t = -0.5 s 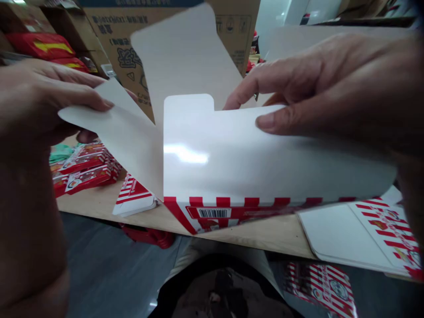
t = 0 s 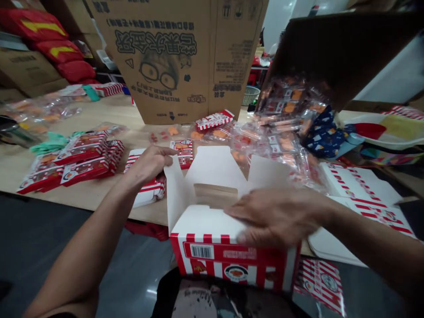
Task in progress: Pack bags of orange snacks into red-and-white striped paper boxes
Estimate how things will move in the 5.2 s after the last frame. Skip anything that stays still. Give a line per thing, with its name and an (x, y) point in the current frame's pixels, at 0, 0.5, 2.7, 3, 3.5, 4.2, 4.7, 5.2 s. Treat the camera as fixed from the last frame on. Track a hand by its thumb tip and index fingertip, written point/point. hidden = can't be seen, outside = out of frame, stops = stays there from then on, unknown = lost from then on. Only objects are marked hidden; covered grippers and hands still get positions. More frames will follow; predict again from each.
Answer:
red-and-white striped display carton: (232, 230) (233, 211) (217, 181) (220, 188) (217, 195) (212, 195) (223, 218) (224, 216)
left hand: (176, 163)/(182, 156) (199, 168)/(200, 159) unknown
right hand: (236, 243)/(237, 230) (252, 254)/(231, 240) (240, 170)/(244, 152) (241, 178)/(248, 155) (244, 194)/(247, 167) (239, 178)/(241, 149) (248, 184)/(235, 191) (251, 175)/(235, 163)

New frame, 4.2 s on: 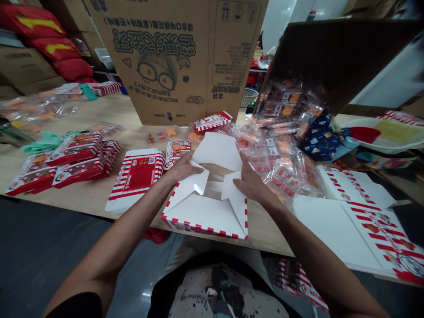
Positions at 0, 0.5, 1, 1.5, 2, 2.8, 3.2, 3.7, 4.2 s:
red-and-white striped display carton: (209, 199) (219, 224) (220, 221) (225, 224) (224, 228) (211, 220) (205, 202) (199, 186) hidden
left hand: (205, 173)/(205, 159) (199, 184)/(201, 191) (198, 177)/(202, 178) (195, 190)/(206, 193) (218, 198)/(213, 186) (206, 190)/(216, 180) (203, 184)/(212, 174) (198, 172)/(204, 146) unknown
right hand: (236, 182)/(238, 153) (245, 188)/(232, 195) (248, 179)/(232, 167) (242, 197)/(220, 198) (232, 195)/(223, 180) (252, 182)/(237, 162) (242, 209)/(227, 204) (238, 204)/(231, 193) (274, 191)/(269, 184)

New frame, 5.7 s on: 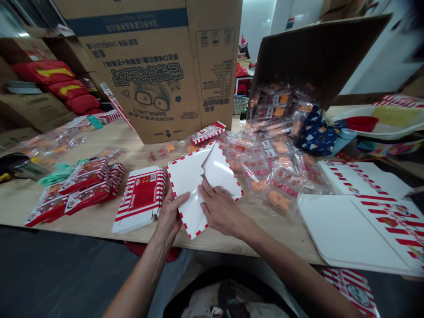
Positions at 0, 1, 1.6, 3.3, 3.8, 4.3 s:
red-and-white striped display carton: (202, 187) (194, 189) (189, 189) (181, 177) (215, 187) (209, 190)
left hand: (191, 193)/(183, 179) (181, 182)/(177, 177) (173, 184)/(170, 179) (172, 165)/(176, 162) (227, 229)/(233, 214) (189, 234)/(188, 196)
right hand: (203, 205)/(199, 187) (203, 186)/(203, 158) (199, 188)/(208, 162) (218, 176)/(221, 150) (254, 192)/(251, 188) (225, 211)/(214, 207)

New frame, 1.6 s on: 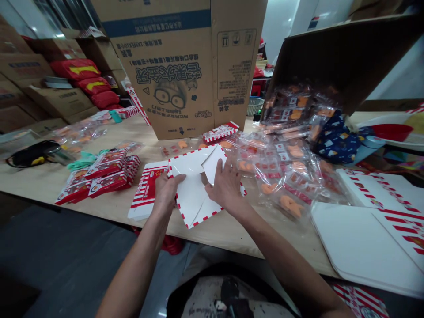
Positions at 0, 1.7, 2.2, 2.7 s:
red-and-white striped display carton: (201, 184) (198, 171) (226, 185) (222, 186)
left hand: (187, 177)/(184, 173) (193, 157)/(195, 156) (235, 226)/(241, 213) (200, 225)/(201, 190)
right hand: (210, 184)/(221, 160) (232, 173)/(236, 148) (265, 193)/(261, 189) (238, 207)/(226, 202)

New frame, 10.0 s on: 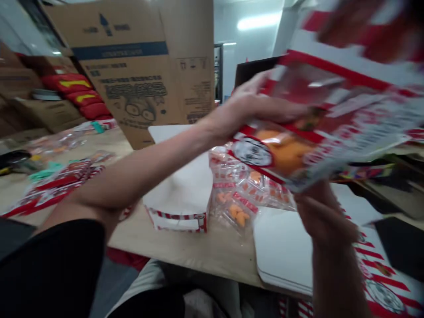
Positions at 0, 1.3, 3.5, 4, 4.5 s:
red-and-white striped display carton: (180, 193) (159, 204) (149, 208) stops
stack of striped snack boxes: (325, 110) (166, 194) (154, 214) stops
striped snack box with window: hidden (135, 177) (135, 177) (119, 169) (96, 158)
left hand: (300, 116)/(303, 102) (155, 214)/(174, 181) (135, 219)/(132, 200) unknown

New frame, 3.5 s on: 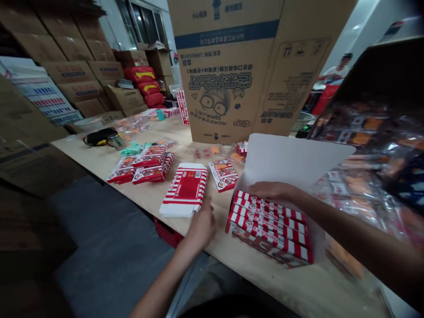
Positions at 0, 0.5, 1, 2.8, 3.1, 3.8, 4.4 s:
striped snack box with window: (223, 174) (218, 162) (211, 145) (165, 143) (206, 142) (369, 99) (299, 173)
striped snack box with window: (150, 155) (150, 155) (150, 155) (175, 179) (220, 186) (212, 168) hidden

